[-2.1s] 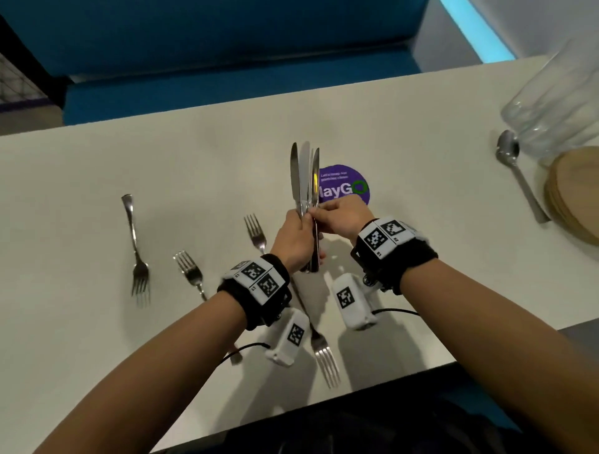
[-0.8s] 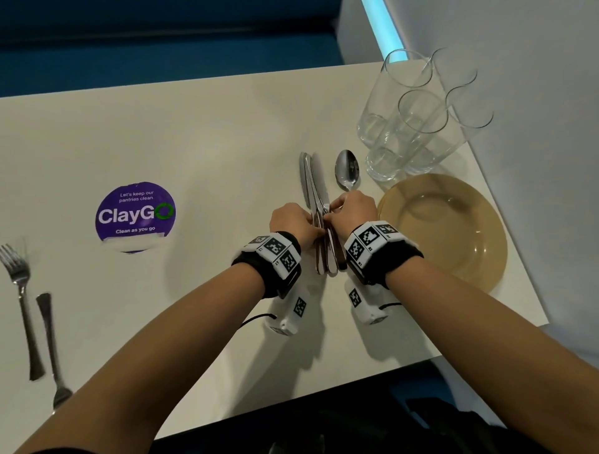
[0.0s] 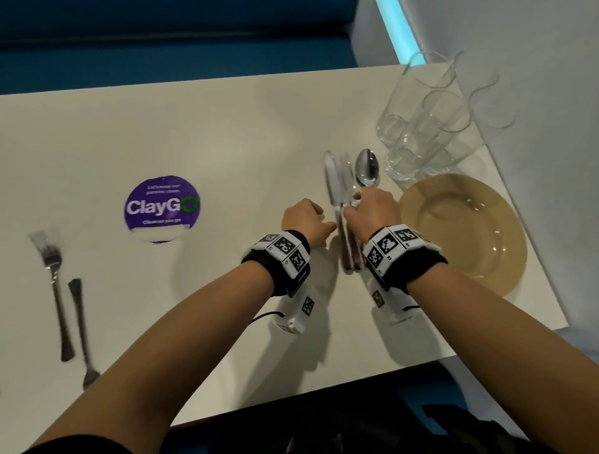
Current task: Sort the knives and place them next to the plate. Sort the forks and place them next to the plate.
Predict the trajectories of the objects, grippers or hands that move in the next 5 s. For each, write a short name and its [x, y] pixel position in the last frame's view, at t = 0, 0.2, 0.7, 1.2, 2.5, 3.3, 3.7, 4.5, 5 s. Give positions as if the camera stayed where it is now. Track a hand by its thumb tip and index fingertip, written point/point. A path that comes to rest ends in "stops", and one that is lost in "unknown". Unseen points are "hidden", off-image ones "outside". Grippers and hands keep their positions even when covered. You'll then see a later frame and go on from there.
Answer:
silver fork: [58, 300] [58, 300] [58, 300] [45, 300] outside outside outside outside outside
silver fork: [82, 332] [82, 332] [82, 332] [77, 347] outside outside outside outside outside
left hand: [335, 222]/[322, 213] [269, 226]/[263, 213] [53, 283]/[39, 301] [47, 296]/[26, 314] outside outside outside outside outside
right hand: [346, 203]/[353, 201] [293, 197]/[302, 188] [67, 316]/[60, 312] [78, 314]/[86, 312] outside outside outside outside outside

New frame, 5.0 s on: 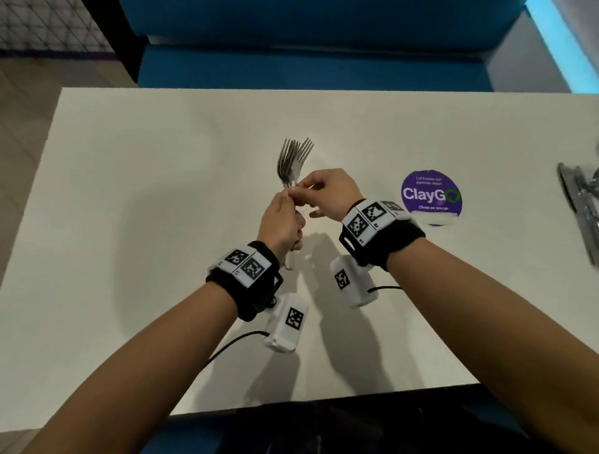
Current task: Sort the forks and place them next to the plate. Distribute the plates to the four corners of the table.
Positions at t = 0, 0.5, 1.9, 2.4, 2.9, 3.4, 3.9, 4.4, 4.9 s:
silver fork: [292, 198] [479, 212] [576, 208] [583, 209] stops
silver fork: [289, 198] [484, 212] [581, 208] [589, 209] hidden hidden hidden hidden hidden
silver fork: [289, 198] [475, 212] [573, 208] [579, 209] hidden hidden hidden hidden hidden
silver fork: [289, 198] [475, 212] [573, 208] [579, 209] hidden hidden hidden hidden hidden
tan round plate: hidden hidden hidden hidden hidden hidden [560, 215] [476, 302] [473, 298]
tan round plate: hidden hidden hidden hidden hidden hidden [541, 202] [485, 197] [392, 221]
tan round plate: hidden hidden hidden hidden hidden hidden [560, 198] [481, 195] [399, 218]
tan round plate: hidden outside outside outside outside outside [547, 194] [468, 191] [393, 214]
left hand: [286, 192]/[303, 203] [481, 203]/[501, 216] [584, 218]/[558, 206] [587, 217]/[575, 198] outside outside [479, 197]/[482, 201] [410, 252]/[410, 247] [328, 221]/[331, 225]
right hand: [290, 188]/[294, 191] [473, 196]/[470, 202] [592, 232]/[580, 230] outside/[598, 215] outside outside outside [538, 190]/[542, 189] [446, 203]/[449, 192]

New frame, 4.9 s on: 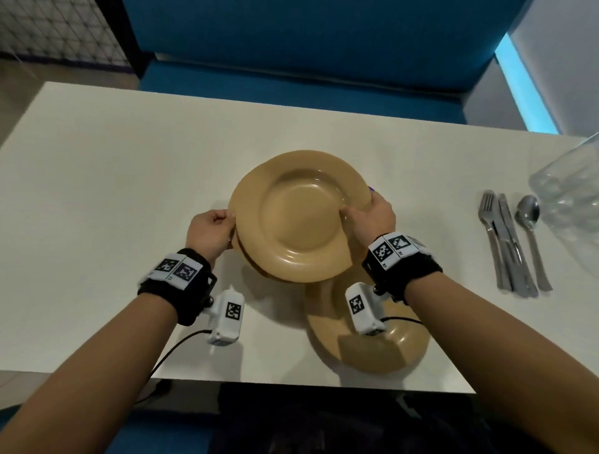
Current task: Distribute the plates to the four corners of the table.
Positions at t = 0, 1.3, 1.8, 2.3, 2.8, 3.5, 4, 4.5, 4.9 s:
tan round plate: [298, 219] [86, 293] [86, 293] [86, 293] [86, 293] [86, 293] [86, 293] [112, 286] [110, 289]
tan round plate: [302, 216] [151, 207] [217, 182] [214, 158] [180, 145] [133, 128] stops
tan round plate: [304, 214] [158, 205] [254, 181] [335, 143] stops
left hand: [235, 211]/[240, 216] [65, 193]/[86, 200] [172, 160]/[168, 163] [168, 153]/[164, 150] [131, 147]/[130, 146] [80, 141]/[76, 122] [78, 152]/[70, 138] [47, 236]/[55, 218] [20, 250]/[41, 230]
right hand: [343, 206]/[352, 198] [188, 192]/[204, 194] [279, 173]/[295, 182] [328, 171]/[333, 188] [221, 168]/[237, 153] [167, 148]/[188, 133] [151, 165]/[168, 157] [141, 252]/[142, 236] [129, 266]/[132, 246]

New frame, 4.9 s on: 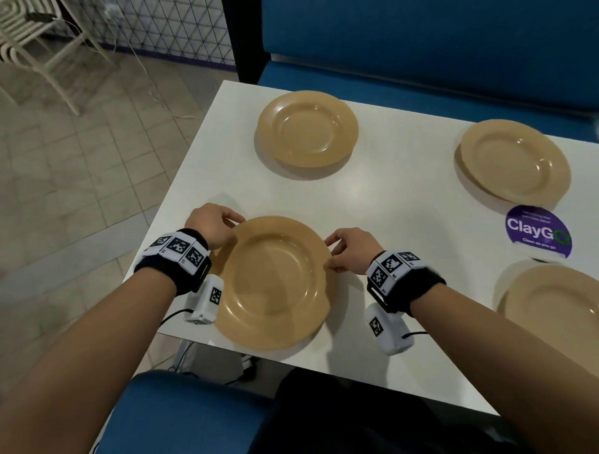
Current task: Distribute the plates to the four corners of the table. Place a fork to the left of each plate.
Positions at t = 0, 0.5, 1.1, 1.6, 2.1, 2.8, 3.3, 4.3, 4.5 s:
tan round plate: [560, 318] [560, 318] [560, 318] [562, 343] [543, 343] [548, 344] stops
tan round plate: [271, 282] [270, 282] [222, 268] stops
tan round plate: [515, 163] [515, 163] [515, 163] [515, 163] [515, 163] [516, 162] [523, 164] [528, 163] [528, 163]
left hand: [233, 238]/[245, 222] [247, 222]/[249, 204] [489, 259]/[481, 235] [519, 299]/[518, 276] [498, 296]/[501, 274] [482, 174]/[450, 154] [486, 176]/[467, 149] outside outside
right hand: [326, 267]/[323, 247] [325, 252]/[329, 238] [512, 249]/[510, 235] outside outside/[588, 295] [557, 197]/[571, 192] [559, 202]/[579, 191] outside outside

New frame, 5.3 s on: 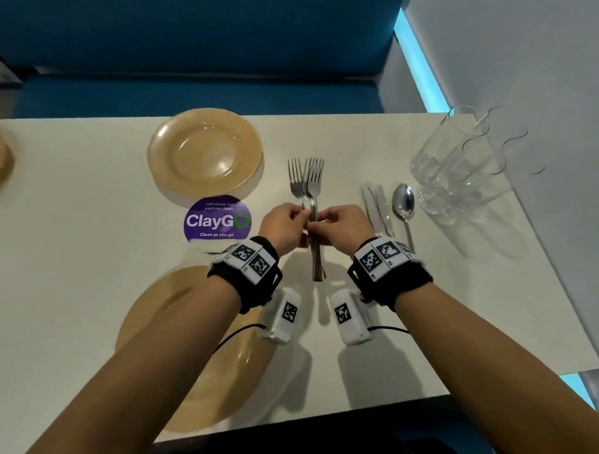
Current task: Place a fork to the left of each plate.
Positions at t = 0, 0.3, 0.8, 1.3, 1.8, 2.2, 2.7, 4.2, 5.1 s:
silver fork: [315, 219] [235, 230] [156, 264] [163, 265] [165, 273] [166, 275] [163, 278] [3, 279] outside
silver fork: [315, 219] [225, 232] [132, 271] [139, 274] [141, 284] [143, 287] [138, 290] outside outside
silver fork: [306, 215] [164, 258] [78, 347] [75, 373] [79, 385] [72, 385] [73, 383] outside outside
silver fork: [315, 219] [222, 233] [125, 273] [132, 277] [134, 287] [136, 291] [131, 293] outside outside
left hand: [307, 210]/[310, 220] [183, 238]/[188, 240] [102, 333]/[101, 332] [113, 347]/[101, 348] [113, 361]/[104, 357] [110, 355]/[96, 356] [111, 357]/[99, 353] outside outside
right hand: [304, 228]/[308, 225] [217, 242]/[220, 243] [127, 278]/[127, 276] [128, 281]/[137, 274] [129, 294]/[140, 285] [130, 298]/[142, 287] [127, 299]/[137, 290] outside outside

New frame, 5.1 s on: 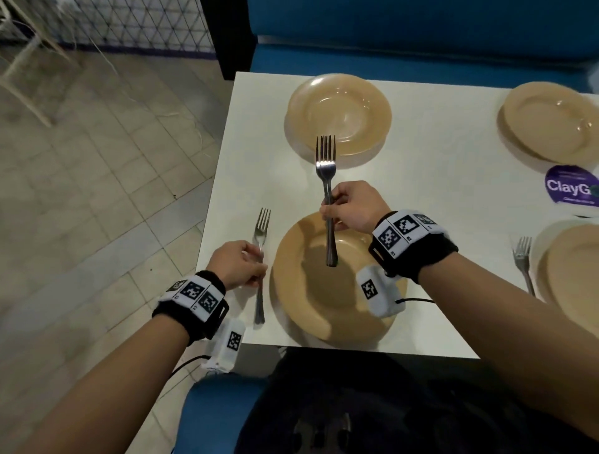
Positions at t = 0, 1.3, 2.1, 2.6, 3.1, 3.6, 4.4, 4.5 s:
silver fork: [328, 200] [330, 208] [328, 209] [333, 195] [457, 162] outside outside outside
silver fork: [328, 200] [330, 208] [328, 209] [333, 195] [453, 161] [585, 151] [584, 121] [579, 122]
silver fork: [260, 266] [264, 279] [263, 278] [266, 258] [266, 258] hidden hidden hidden
left hand: [265, 269]/[261, 258] [265, 280]/[263, 266] [264, 281]/[262, 266] [280, 215]/[277, 208] [457, 152]/[465, 160] outside/[582, 169] [598, 119]/[591, 127] [590, 121]/[585, 124]
right hand: [321, 210]/[324, 206] [323, 217]/[325, 214] [320, 218]/[323, 216] [325, 204]/[329, 201] [452, 173]/[449, 171] outside outside outside

